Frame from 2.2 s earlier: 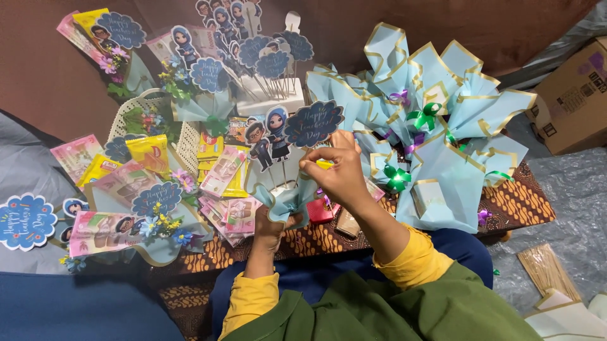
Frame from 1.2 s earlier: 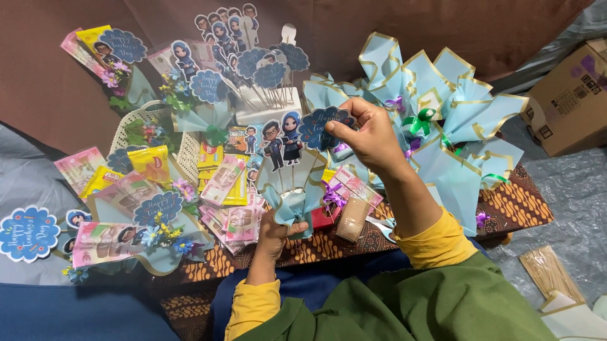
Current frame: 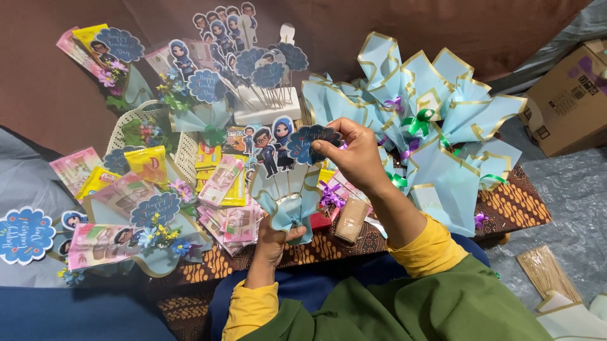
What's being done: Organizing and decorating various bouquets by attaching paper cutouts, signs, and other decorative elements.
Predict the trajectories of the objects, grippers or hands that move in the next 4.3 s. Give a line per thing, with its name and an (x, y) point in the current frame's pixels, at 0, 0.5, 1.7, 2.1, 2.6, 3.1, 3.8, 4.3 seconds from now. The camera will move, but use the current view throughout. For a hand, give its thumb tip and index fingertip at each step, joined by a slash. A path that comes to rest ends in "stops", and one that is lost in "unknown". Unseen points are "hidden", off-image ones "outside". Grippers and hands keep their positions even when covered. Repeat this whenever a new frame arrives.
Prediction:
light blue paper bouquet with couple cutout: (287, 199) (286, 201) (268, 192) (260, 190) (272, 198) (295, 206) (295, 205) (301, 205)
blue cloud Teachers' Day sign on a stick: (313, 144) (313, 150) (278, 136) (263, 131) (279, 146) (303, 154) (320, 158) (329, 159)
left hand: (307, 232)/(295, 214) (306, 232)/(294, 212) (294, 219)/(277, 197) (290, 218)/(273, 200) (301, 226)/(286, 206) (323, 233)/(311, 215) (323, 236)/(302, 212) (326, 233)/(304, 211)
right hand: (311, 147)/(317, 138) (313, 153)/(318, 143) (336, 212)/(332, 205) (324, 229)/(322, 223) (316, 201)/(323, 180) (308, 229)/(314, 209) (327, 178)/(344, 133) (324, 159)/(334, 154)

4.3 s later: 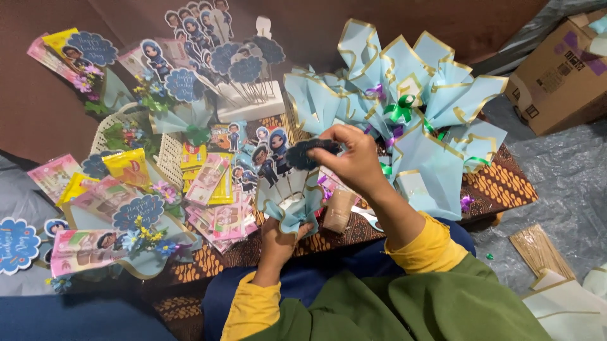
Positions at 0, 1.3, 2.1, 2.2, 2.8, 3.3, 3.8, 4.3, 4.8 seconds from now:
light blue paper bouquet with couple cutout: (290, 201) (287, 198) (283, 196) (282, 195) (251, 187) (227, 184) (233, 185) (230, 183) (237, 184)
blue cloud Teachers' Day sign on a stick: (312, 153) (305, 141) (299, 142) (299, 141) (252, 128) (212, 126) (217, 124) (209, 119) (234, 121)
left hand: (317, 227)/(294, 207) (321, 225)/(298, 207) (314, 221)/(289, 202) (315, 220)/(291, 203) (286, 212)/(262, 203) (263, 204)/(231, 197) (264, 206)/(236, 202) (252, 204)/(228, 205) (259, 208)/(233, 195)
right hand: (308, 154)/(316, 147) (304, 146)/(313, 155) (293, 157)/(296, 150) (294, 156)/(296, 149) (311, 151)/(311, 130) (320, 230)/(317, 220) (310, 210)/(308, 208) (272, 176)/(267, 172) (267, 168)/(272, 156)

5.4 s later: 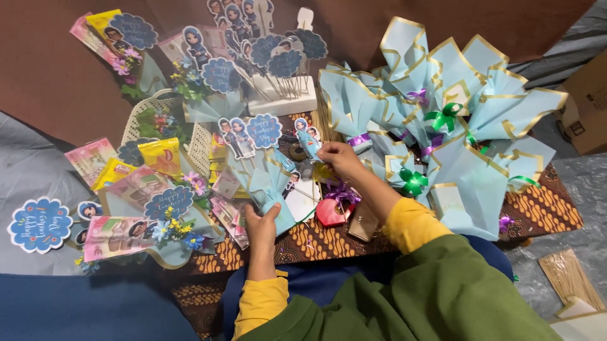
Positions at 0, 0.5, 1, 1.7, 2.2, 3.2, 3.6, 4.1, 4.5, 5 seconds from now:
blue cloud Teachers' Day sign on a stick: (264, 131) (285, 150) stops
light blue snack packet: (308, 140) (342, 176) (320, 207) (342, 208) (315, 214) (298, 217) (295, 213) (291, 194) (282, 194) (294, 215)
wooden skewer: hidden hidden hidden hidden hidden (345, 95) (347, 133) (374, 182) (341, 208) (336, 200)
left hand: (279, 204)/(249, 203) (267, 197)/(237, 188) (315, 213)/(305, 201) (332, 225)/(322, 194) (303, 212)/(312, 208) (306, 214)/(299, 211) (293, 204)/(271, 188) (280, 204)/(265, 201) (274, 205)/(263, 196) (286, 207)/(261, 195)
right hand: (319, 154)/(320, 154) (347, 185)/(348, 184) (333, 210)/(327, 206) (332, 209)/(337, 188) (331, 148)/(331, 144) (340, 137)/(339, 124) (359, 150)/(357, 142) (392, 178)/(391, 178) (361, 218)/(359, 212) (366, 224)/(360, 214)

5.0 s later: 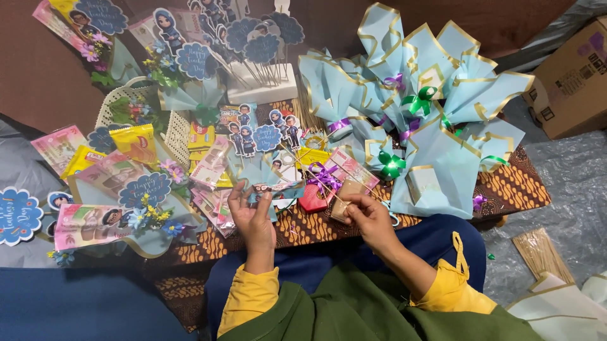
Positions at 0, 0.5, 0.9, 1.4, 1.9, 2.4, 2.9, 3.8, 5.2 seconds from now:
light blue snack packet: (275, 194) (259, 210) (266, 216) (270, 206) (286, 196) (288, 197) (289, 198) (289, 194) (302, 192)
wooden skewer: (320, 185) (302, 220) (301, 233) (303, 226) (309, 223) (311, 221) (310, 225) (299, 230) (304, 227)
red tape dispenser: (312, 198) (312, 198) (312, 198) (312, 198) (312, 198) (312, 198) (312, 198) (312, 198) (304, 182)
left hand: (269, 193)/(244, 181) (214, 200)/(234, 175) (259, 202)/(246, 167) (240, 192)/(241, 169) (289, 197)/(269, 173) (293, 196)/(281, 181) (293, 196)/(280, 182) (292, 197)/(285, 186) (310, 202)/(301, 192)
right hand: (349, 208)/(343, 198) (330, 236)/(324, 231) (322, 252)/(318, 249) (323, 247)/(315, 244) (329, 238)/(320, 236) (330, 238)/(320, 235) (322, 232)/(324, 221) (298, 177)/(300, 170) (302, 198)/(313, 164)

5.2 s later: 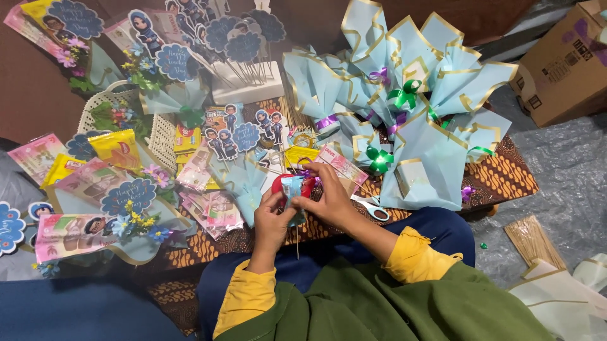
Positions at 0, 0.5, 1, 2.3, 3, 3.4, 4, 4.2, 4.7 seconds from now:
light blue snack packet: (293, 194) (300, 199) (314, 226) (306, 218) (290, 207) (295, 199) (291, 200) (292, 200) (297, 203)
wooden skewer: (297, 229) hidden hidden hidden (302, 234) (304, 231) (296, 235) (300, 235) (303, 241)
red tape dispenser: (294, 185) (300, 190) (312, 209) (307, 201) (301, 194) (308, 192) (311, 197) stops
left hand: (302, 203)/(292, 193) (308, 216)/(298, 196) (310, 240)/(309, 220) (308, 232)/(303, 214) (299, 221)/(292, 203) (301, 204)/(294, 192) (298, 202)/(288, 197) (299, 203)/(290, 196) (306, 206)/(296, 192)
right hand: (293, 200)/(303, 166) (326, 167)/(321, 183) (325, 210)/(325, 210) (336, 201)/(338, 204) (334, 200)/(335, 197) (315, 193)/(325, 158) (319, 193)/(327, 165) (322, 185)/(327, 168) (314, 197)/(308, 172)

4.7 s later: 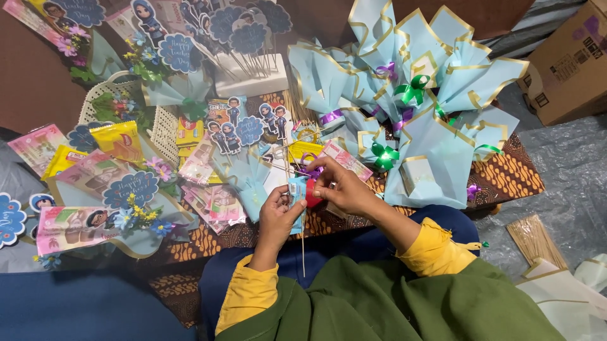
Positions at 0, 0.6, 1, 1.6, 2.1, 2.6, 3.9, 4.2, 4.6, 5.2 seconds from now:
light blue snack packet: (297, 200) (298, 200) (295, 199) (297, 198) (297, 198) (300, 195) (296, 199) (296, 203) (310, 216) (303, 212)
red tape dispenser: (313, 193) (313, 193) (313, 193) (313, 193) (313, 193) (313, 193) (296, 184) (297, 193) (308, 201) (304, 197)
left hand: (306, 202)/(296, 188) (306, 203)/(297, 189) (305, 202)/(296, 188) (303, 203)/(296, 188) (304, 204)/(297, 188) (304, 205)/(299, 191) (303, 205)/(297, 191) (302, 222)/(296, 201) (311, 232)/(307, 212) (306, 228)/(302, 209)
right hand: (315, 194)/(310, 169) (317, 187)/(322, 140) (317, 176)/(323, 139) (305, 191)/(302, 148) (300, 191)/(309, 146) (303, 191)/(300, 161) (304, 201)/(308, 189) (320, 183)/(311, 188) (325, 199)/(324, 200) (336, 195)/(334, 196)

